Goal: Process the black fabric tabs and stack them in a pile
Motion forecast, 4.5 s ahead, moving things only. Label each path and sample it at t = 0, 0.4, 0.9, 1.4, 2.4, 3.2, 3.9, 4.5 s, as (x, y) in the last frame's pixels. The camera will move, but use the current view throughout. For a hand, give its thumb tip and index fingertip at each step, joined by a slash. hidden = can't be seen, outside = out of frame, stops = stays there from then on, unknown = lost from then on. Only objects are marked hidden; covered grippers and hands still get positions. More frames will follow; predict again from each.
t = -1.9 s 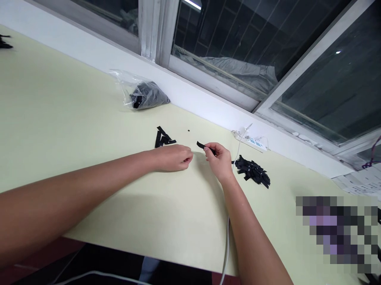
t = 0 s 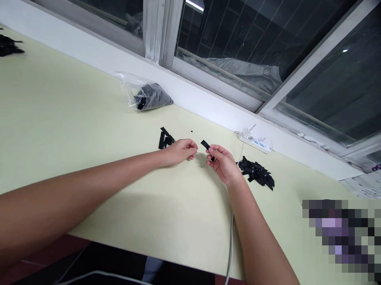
black fabric tab: (208, 147) (202, 150) (198, 150) (200, 152) (201, 151) (201, 152) (252, 156) hidden
left hand: (198, 151)/(197, 151) (199, 152)/(198, 152) (199, 155)/(201, 152) (199, 154)/(202, 151) (202, 152)/(202, 152) (199, 152)/(199, 152) (197, 151)/(198, 152) (175, 125)/(179, 125)
right hand: (210, 150)/(210, 148) (205, 153)/(206, 151) (201, 152)/(201, 152) (201, 152)/(202, 153) (200, 152)/(201, 152) (199, 152)/(201, 153) (254, 161)/(253, 159) (272, 159)/(272, 158)

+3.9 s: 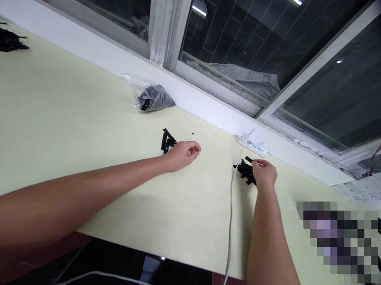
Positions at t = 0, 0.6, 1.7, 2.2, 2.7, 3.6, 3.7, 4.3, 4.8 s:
black fabric tab: hidden hidden (208, 150) (208, 153) (210, 150) (214, 149) (215, 149) (220, 149) (212, 152)
left hand: (199, 153)/(200, 154) (179, 128)/(182, 127) (209, 154)/(212, 152) (207, 151)/(210, 148) (206, 152)/(214, 152) (209, 151)/(210, 157) (210, 151)/(209, 157) (201, 139)/(205, 140) (205, 142)/(210, 144)
right hand: (253, 164)/(252, 162) (270, 163)/(270, 162) (214, 150)/(209, 150) (210, 152)/(211, 154) (209, 152)/(206, 149) (213, 149)/(212, 151) (214, 149)/(214, 151) (220, 148)/(221, 149) (213, 152)/(214, 151)

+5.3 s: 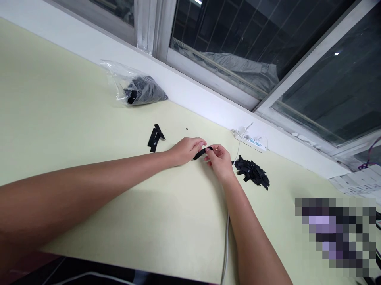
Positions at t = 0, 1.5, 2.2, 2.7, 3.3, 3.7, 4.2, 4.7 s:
black fabric tab: (202, 152) (209, 145) (208, 145) (207, 145) (205, 145) (205, 144) (203, 144) (201, 142)

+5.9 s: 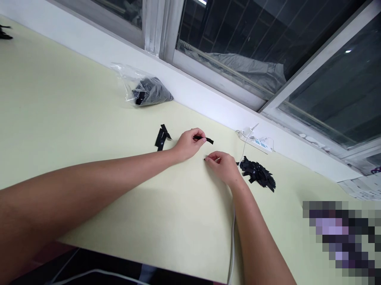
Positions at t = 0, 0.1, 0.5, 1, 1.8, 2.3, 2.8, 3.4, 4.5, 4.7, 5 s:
black fabric tab: (204, 139) (204, 139) (204, 139) (204, 138) (211, 154) (209, 150) (208, 149) (207, 147) (270, 171) hidden hidden
left hand: (206, 140)/(205, 140) (206, 140)/(205, 140) (206, 140)/(206, 140) (206, 140)/(206, 140) (213, 155)/(214, 157) (211, 153)/(213, 154) (210, 152)/(212, 153) (212, 151)/(210, 151) (210, 149)/(209, 149) (210, 154)/(211, 154) (179, 146)/(185, 142)
right hand: (209, 160)/(209, 161) (206, 159)/(206, 161) (207, 159)/(208, 161) (209, 158)/(207, 156) (227, 144)/(227, 147) (214, 149)/(213, 152) (213, 149)/(212, 152) (211, 151)/(210, 151) (269, 173)/(268, 170) (269, 174)/(273, 171) (239, 151)/(240, 144)

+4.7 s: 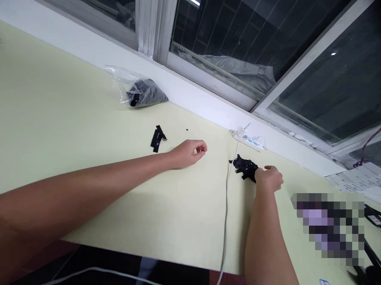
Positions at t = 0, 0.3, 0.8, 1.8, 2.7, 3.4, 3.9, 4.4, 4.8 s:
black fabric tab: hidden hidden (170, 140) (178, 135) (190, 150) (194, 153) stops
left hand: (204, 153)/(205, 154) (175, 147)/(180, 142) (171, 140)/(170, 142) (182, 138)/(182, 137) (191, 143)/(189, 144) (190, 157)/(199, 154) (187, 158)/(192, 163) (187, 155)/(192, 164) (188, 154)/(193, 162)
right hand: (261, 171)/(264, 168) (231, 150)/(233, 144) (212, 150)/(210, 146) (214, 147)/(211, 149) (194, 157)/(194, 156) (194, 156)/(192, 159) (193, 160)/(189, 165) (193, 160)/(188, 166) (193, 159)/(186, 162)

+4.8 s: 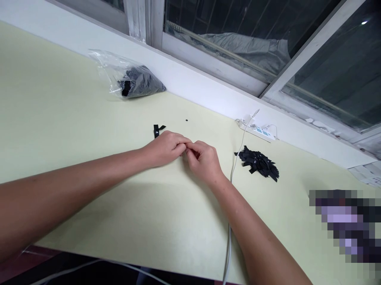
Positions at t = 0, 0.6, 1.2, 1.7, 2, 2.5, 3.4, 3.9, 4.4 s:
black fabric tab: (188, 147) (190, 147) (200, 141) (198, 142) (194, 145) (188, 142) stops
left hand: (184, 146)/(191, 154) (185, 147)/(187, 152) (184, 138)/(192, 138) (189, 143)/(190, 143) (189, 148)/(191, 149) (189, 144)/(191, 145) (188, 142)/(190, 141) (190, 145)/(189, 145) (188, 142)/(188, 143)
right hand: (190, 151)/(182, 155) (194, 149)/(194, 154) (200, 142)/(199, 144) (200, 145)/(196, 144) (197, 147)/(190, 146) (193, 145)/(192, 146) (195, 143)/(195, 144) (193, 145)/(193, 146) (192, 145)/(192, 148)

